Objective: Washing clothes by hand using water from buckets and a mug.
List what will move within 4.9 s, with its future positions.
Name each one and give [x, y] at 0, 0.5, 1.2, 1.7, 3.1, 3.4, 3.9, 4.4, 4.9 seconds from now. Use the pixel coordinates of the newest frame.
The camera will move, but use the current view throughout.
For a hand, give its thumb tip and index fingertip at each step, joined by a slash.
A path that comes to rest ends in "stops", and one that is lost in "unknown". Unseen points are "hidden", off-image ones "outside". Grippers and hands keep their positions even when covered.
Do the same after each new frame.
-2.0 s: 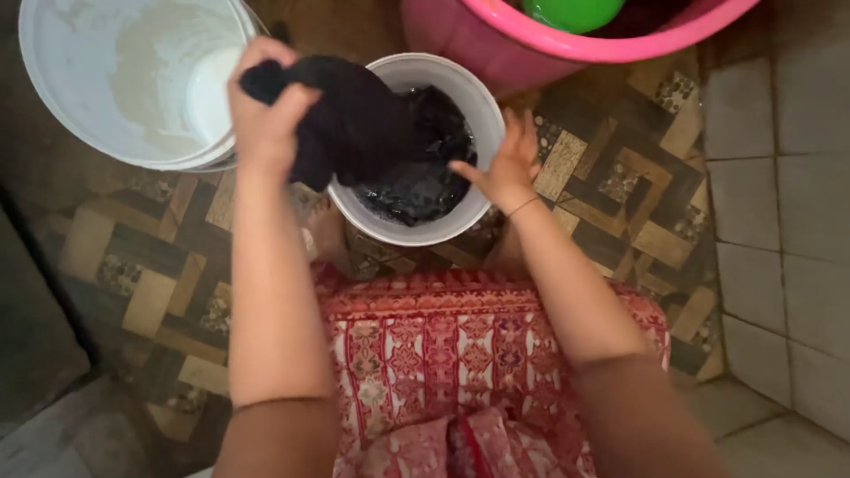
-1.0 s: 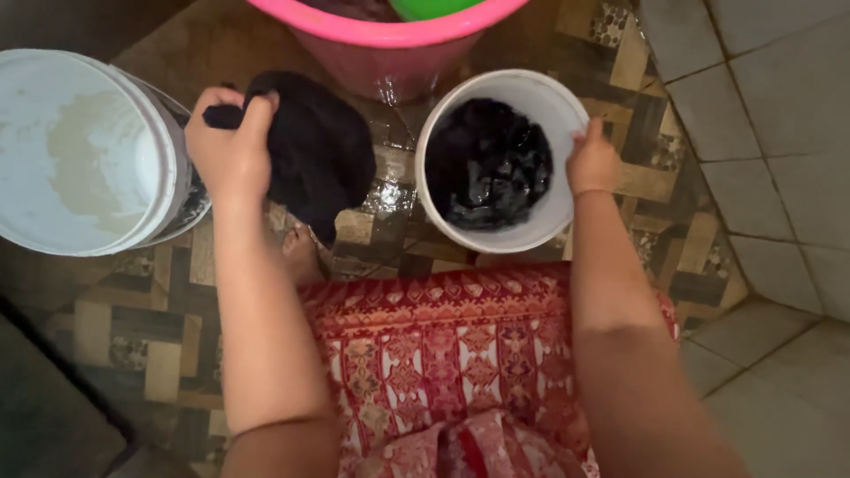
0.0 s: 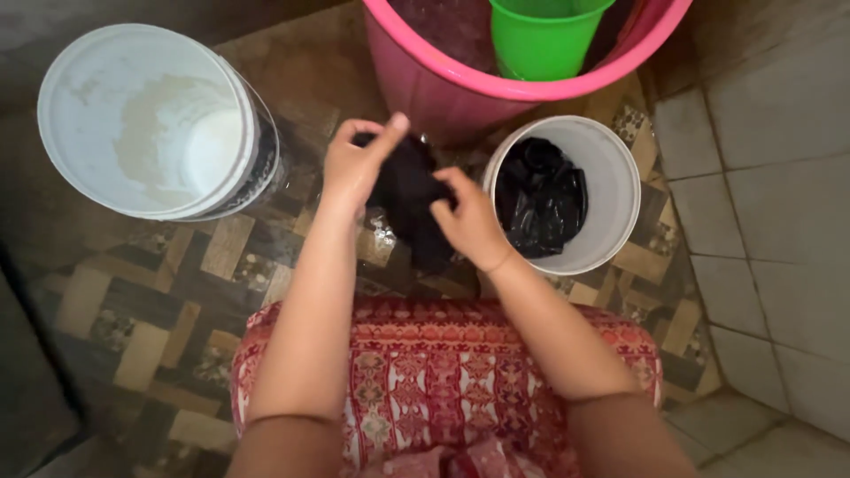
black garment: [409, 193] [416, 159] [384, 155] [380, 167] [388, 150] [398, 184] [403, 181] [406, 180] [472, 81]
green plastic mug: [545, 35] [543, 14] [483, 8] [466, 4] [522, 30] [520, 22] [503, 39] outside outside
left hand: [404, 124]/[383, 132] [437, 174]/[424, 133] [417, 174]/[395, 161] [417, 146]/[403, 118] [367, 109]/[377, 77] [409, 155]/[421, 129] [419, 140]/[398, 120] [417, 123]/[411, 104] [391, 113]/[362, 90]
right hand: [433, 201]/[438, 169] outside [522, 8]/outside outside [575, 7]/outside [567, 17]/outside [536, 47]/[575, 9] [431, 170]/[482, 111] [530, 79]/[505, 49]

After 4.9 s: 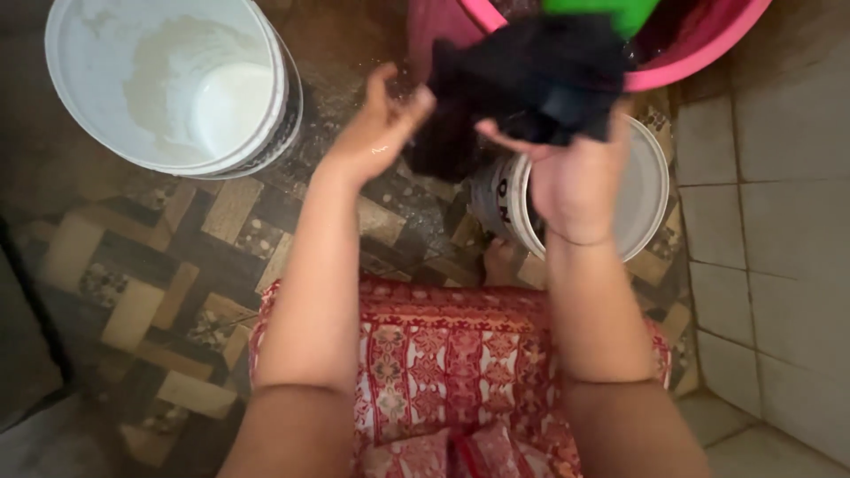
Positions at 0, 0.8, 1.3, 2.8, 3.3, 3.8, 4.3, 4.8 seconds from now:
black garment: [525, 82] [414, 113] [417, 132] [475, 176] [459, 185] [434, 156] [460, 157] [589, 82]
left hand: [422, 101]/[388, 71] [388, 87]/[396, 75] [363, 103]/[383, 93] [365, 166]/[366, 141] [433, 190]/[445, 138] [415, 145]/[422, 96] [436, 115]/[450, 97] [448, 213]/[403, 98]
right hand: [592, 90]/[566, 52] [501, 140]/[478, 151] [506, 144]/[469, 129] [520, 188]/[548, 163] [490, 206]/[509, 181] [445, 227]/[459, 184] [470, 187]/[526, 138] [643, 70]/[661, 20]

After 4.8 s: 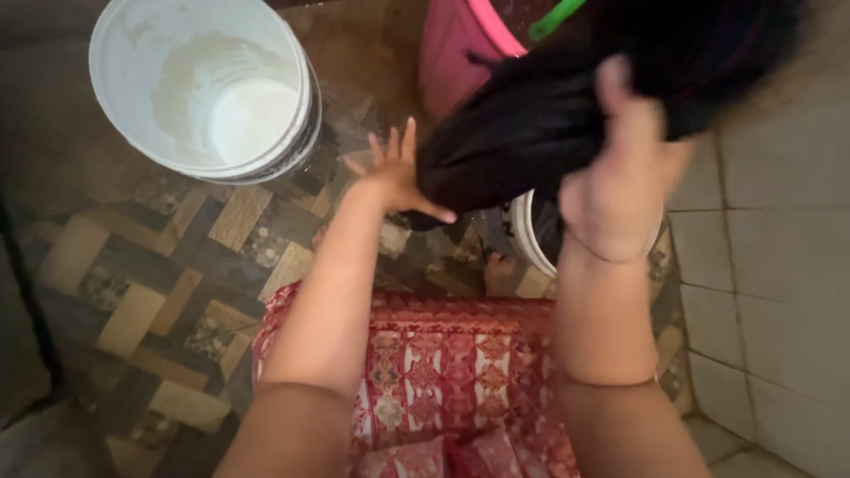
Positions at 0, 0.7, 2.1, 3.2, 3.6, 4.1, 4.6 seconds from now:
black garment: [584, 100] [523, 139] [436, 133] [417, 204] [428, 217] [473, 185] [476, 203]
left hand: [453, 219]/[416, 113] [351, 84]/[364, 70] [386, 96]/[377, 79] [427, 140]/[430, 131] [425, 165]/[435, 165] [415, 141]/[421, 133] [429, 108]/[458, 122]
right hand: [630, 90]/[645, 50] [660, 184]/[689, 140] [517, 197]/[495, 184] [452, 275]/[447, 239] [429, 260]/[401, 252] [532, 203]/[507, 179] [551, 207]/[519, 184]

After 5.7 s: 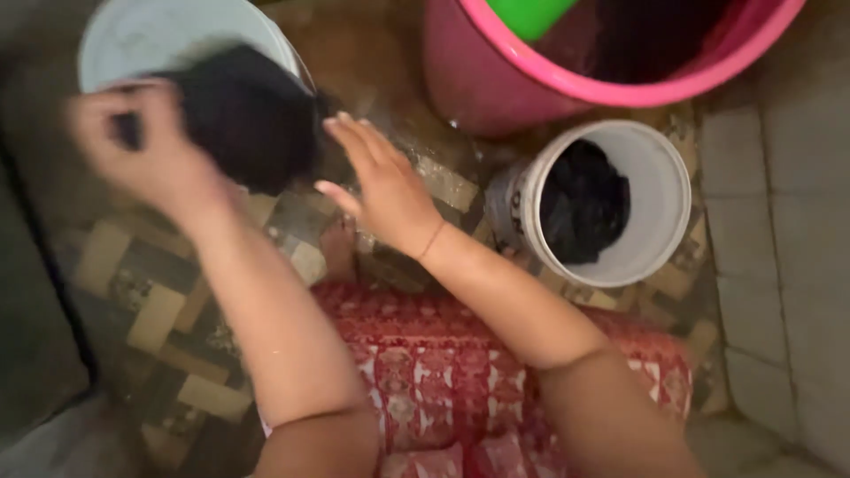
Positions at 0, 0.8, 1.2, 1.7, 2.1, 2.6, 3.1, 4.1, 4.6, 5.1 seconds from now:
black garment: [236, 117] [218, 126] stops
black garment: [583, 202] [580, 199] [600, 194] [605, 193] [577, 188] [575, 227] [608, 189] [398, 179] [416, 239] [447, 223]
left hand: [174, 85]/[152, 109] [442, 167]/[422, 145] [454, 188]/[436, 165] [438, 193]/[422, 171] [438, 193]/[421, 175] [450, 194]/[433, 173] [489, 179]/[481, 155] [369, 144]/[379, 129] [423, 206]/[411, 167] [393, 201]/[386, 175]
right hand: [340, 190]/[337, 142] [555, 219]/[585, 200] [627, 176]/[621, 173] [663, 214]/[685, 189] [538, 217]/[557, 187] [552, 215]/[560, 200] [654, 220]/[671, 215] [474, 230]/[478, 197] [452, 208]/[447, 180] [502, 207]/[530, 169]

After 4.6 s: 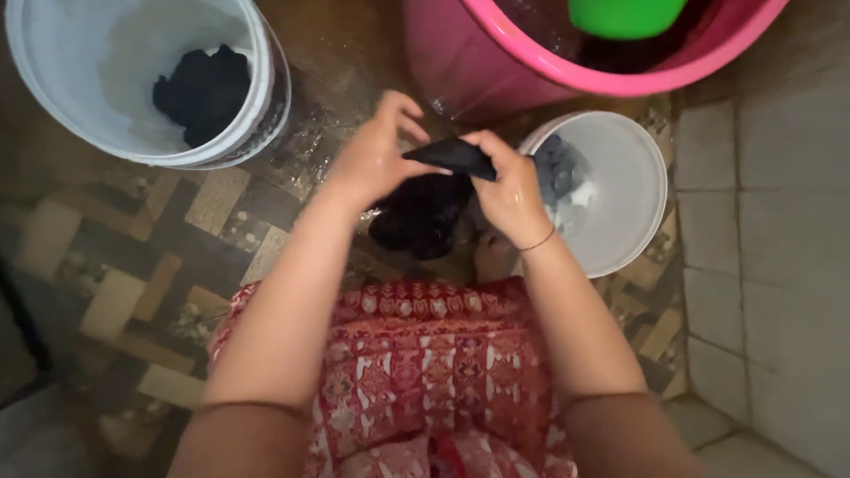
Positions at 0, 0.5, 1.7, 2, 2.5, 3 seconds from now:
green plastic mug: [624, 16] [624, 16] [624, 16] [624, 16] outside outside
black garment: [432, 199] [452, 186] [408, 167] [392, 179] [397, 175] [394, 186]
left hand: [433, 168]/[422, 126] [399, 164]/[391, 136] [263, 93]/[252, 60] [333, 126]/[334, 130] [343, 90]/[358, 105] [416, 105]/[409, 104]
right hand: [464, 171]/[461, 141] [510, 175]/[540, 137] [580, 210]/[586, 207] [504, 162]/[502, 146] outside outside

